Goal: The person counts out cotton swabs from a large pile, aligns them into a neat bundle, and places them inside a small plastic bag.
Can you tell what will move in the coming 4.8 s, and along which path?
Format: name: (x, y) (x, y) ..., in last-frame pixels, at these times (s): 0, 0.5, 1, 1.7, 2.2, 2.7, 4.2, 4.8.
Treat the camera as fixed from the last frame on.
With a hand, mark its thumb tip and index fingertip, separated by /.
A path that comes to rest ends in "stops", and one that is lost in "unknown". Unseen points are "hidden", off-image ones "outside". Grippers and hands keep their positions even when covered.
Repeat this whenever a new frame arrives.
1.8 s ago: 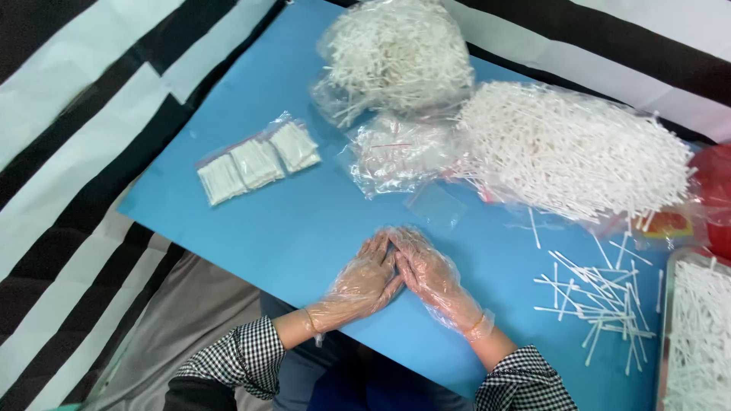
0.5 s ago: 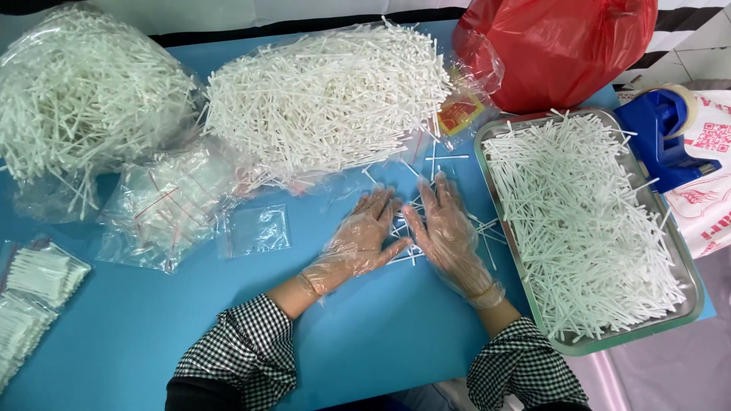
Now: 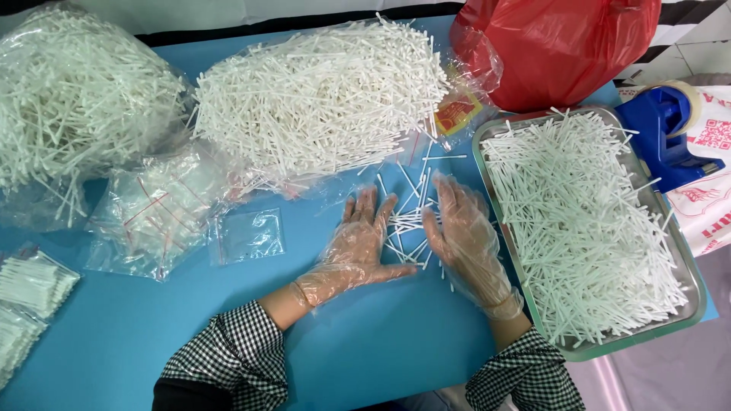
small bunch of white cotton swabs: (407, 220) (409, 223) (398, 226) (352, 200) (359, 218) (383, 252) (390, 249) (379, 225)
left hand: (420, 277)/(394, 195) (403, 260)/(396, 207) (383, 231)/(379, 228) (357, 224)/(350, 210) (350, 225)/(366, 219) (404, 248)/(414, 226) (397, 254)/(393, 270) (382, 234)/(389, 234)
right hand: (423, 209)/(433, 176) (419, 236)/(424, 200) (406, 229)/(404, 219) (409, 228)/(394, 201) (408, 239)/(401, 225) (385, 257)/(378, 234) (391, 240)/(388, 212) (404, 216)/(403, 201)

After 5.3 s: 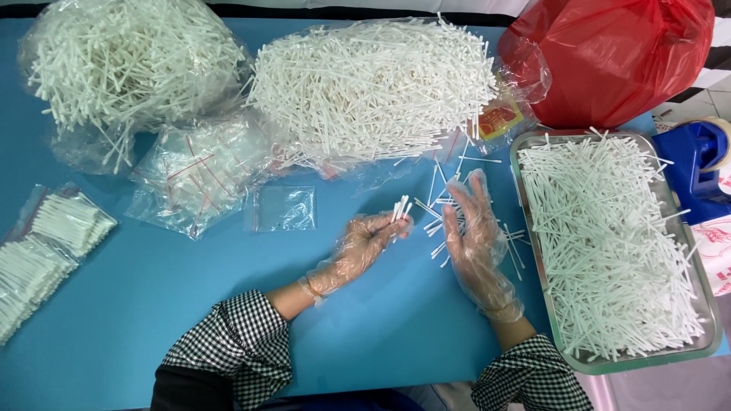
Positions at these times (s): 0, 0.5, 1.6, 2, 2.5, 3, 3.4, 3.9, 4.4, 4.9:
small bunch of white cotton swabs: (400, 215) (389, 240) (390, 246) (389, 245) (383, 233) (395, 238) (393, 242) (394, 250) (378, 244) (336, 242)
left hand: (403, 223)/(408, 218) (391, 249)/(398, 249) (406, 243)/(413, 246) (400, 242)/(412, 242) (386, 232)/(400, 242) (396, 245)/(400, 257) (391, 249)/(393, 259) (405, 256)/(401, 268) (365, 249)/(366, 235) (313, 240)/(323, 215)
right hand: (447, 209)/(448, 186) (387, 245)/(381, 231) (402, 222)/(391, 215) (423, 217)/(419, 210) (378, 267)/(364, 252) (387, 248)/(386, 222) (394, 240)/(385, 220) (394, 241)/(389, 226) (373, 231)/(372, 212) (324, 258)/(318, 247)

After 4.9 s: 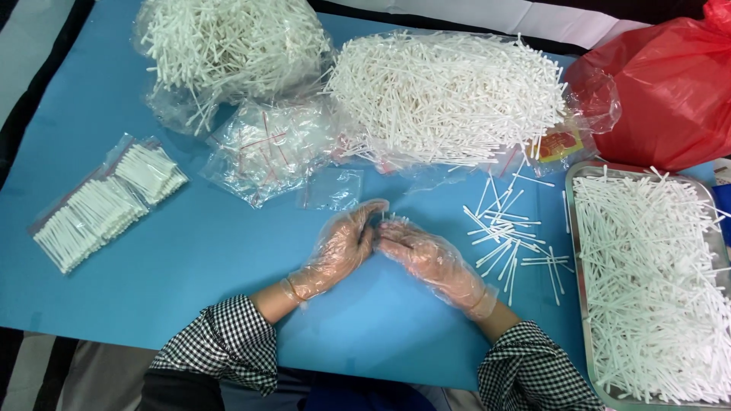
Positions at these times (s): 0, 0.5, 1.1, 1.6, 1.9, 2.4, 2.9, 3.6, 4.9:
small bunch of white cotton swabs: hidden hidden hidden hidden hidden (479, 222) (482, 199) (499, 188) (481, 196)
left hand: (374, 224)/(387, 203) (379, 233)/(385, 213) (392, 247)/(385, 218) (471, 237)/(475, 216) (487, 239)/(483, 203) (468, 210)/(460, 217) (453, 199)/(448, 208) (484, 199)/(493, 195) (483, 198)/(488, 201)
right hand: (379, 244)/(373, 233) (422, 236)/(403, 220) (403, 245)/(400, 221) (502, 229)/(506, 193) (498, 239)/(494, 204) (498, 235)/(501, 216) (505, 210)/(523, 205) (508, 216)/(497, 206) (488, 220)/(499, 192)

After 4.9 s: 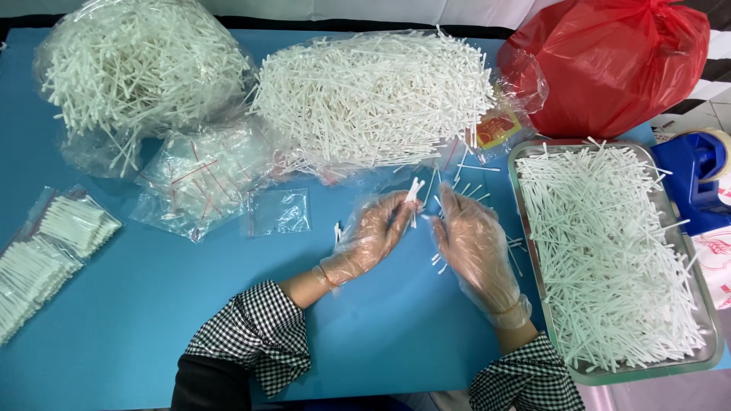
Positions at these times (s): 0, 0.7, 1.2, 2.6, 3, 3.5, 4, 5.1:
small bunch of white cotton swabs: (412, 200) (408, 223) (419, 222) (415, 232) (415, 233) (399, 214) (413, 230) (404, 209)
left hand: (414, 202)/(421, 203) (412, 231)/(409, 231) (423, 241)/(422, 256) (415, 246)/(426, 252) (419, 246)/(429, 252) (412, 209)/(423, 224) (421, 238)/(424, 249) (414, 216)/(421, 226)
right hand: (433, 219)/(439, 189) (404, 222)/(399, 212) (418, 227)/(408, 205) (424, 228)/(424, 214) (429, 222)/(429, 212) (426, 228)/(429, 219) (423, 227)/(422, 205) (406, 242)/(411, 235)

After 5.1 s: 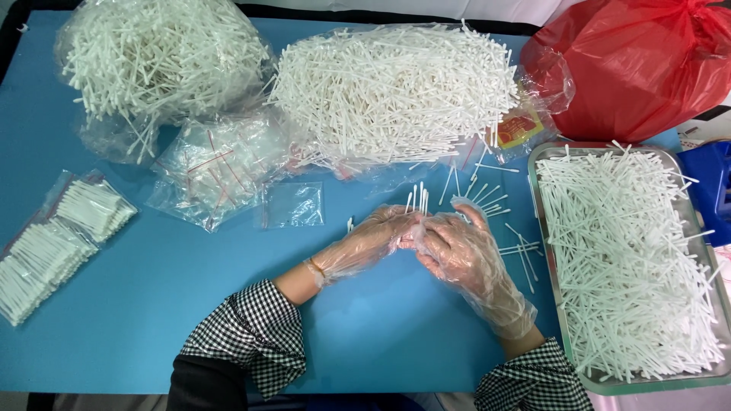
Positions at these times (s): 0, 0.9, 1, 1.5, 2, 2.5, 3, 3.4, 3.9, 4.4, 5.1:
small bunch of white cotton swabs: (351, 227) (351, 227) (351, 227) (351, 227) (351, 227) (351, 227) (344, 242) (347, 231) stops
small bunch of white cotton swabs: (417, 207) (412, 229) (413, 229) (409, 255) (375, 253) (351, 254) (350, 246) (357, 232) stops
left hand: (427, 215)/(434, 225) (414, 244)/(418, 240) (415, 242)/(413, 246) (414, 269)/(394, 286) (355, 247)/(352, 227) (350, 297)/(334, 231) (348, 270)/(331, 254) (351, 268)/(345, 238) (434, 223)/(455, 190) (444, 207)/(436, 207) (441, 202)/(431, 214)
right hand: (417, 241)/(423, 234) (419, 235)/(411, 218) (425, 236)/(412, 218) (413, 256)/(401, 222) (372, 238)/(365, 228) (373, 252)/(364, 220) (353, 263)/(340, 222) (413, 234)/(403, 210) (491, 214)/(479, 170) (479, 219)/(484, 196) (474, 212)/(485, 186)

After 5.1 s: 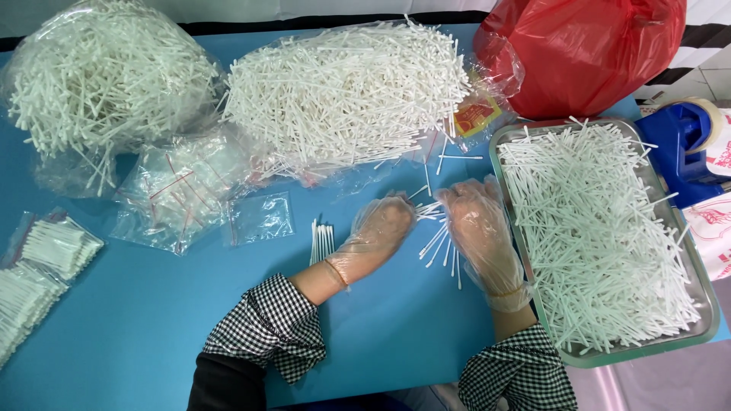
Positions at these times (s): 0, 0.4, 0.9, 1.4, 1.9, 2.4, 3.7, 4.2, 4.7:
small bunch of white cotton swabs: (428, 210) (427, 196) (377, 215) (360, 241) (360, 242) (374, 246) (357, 226) (359, 244) (376, 267)
left hand: (406, 200)/(398, 213) (431, 222)/(414, 176) (392, 228)/(406, 229) (371, 242)/(368, 257) (367, 247)/(375, 258) (378, 258)/(371, 267) (369, 226)/(381, 235) (375, 251)/(380, 258) (370, 278)/(358, 290)
right hand: (440, 206)/(448, 179) (435, 205)/(443, 188) (373, 245)/(370, 231) (374, 257)/(356, 243) (367, 258)/(355, 240) (368, 250)/(360, 227) (371, 267)/(364, 253) (363, 257)/(352, 236) (361, 262)/(357, 252)

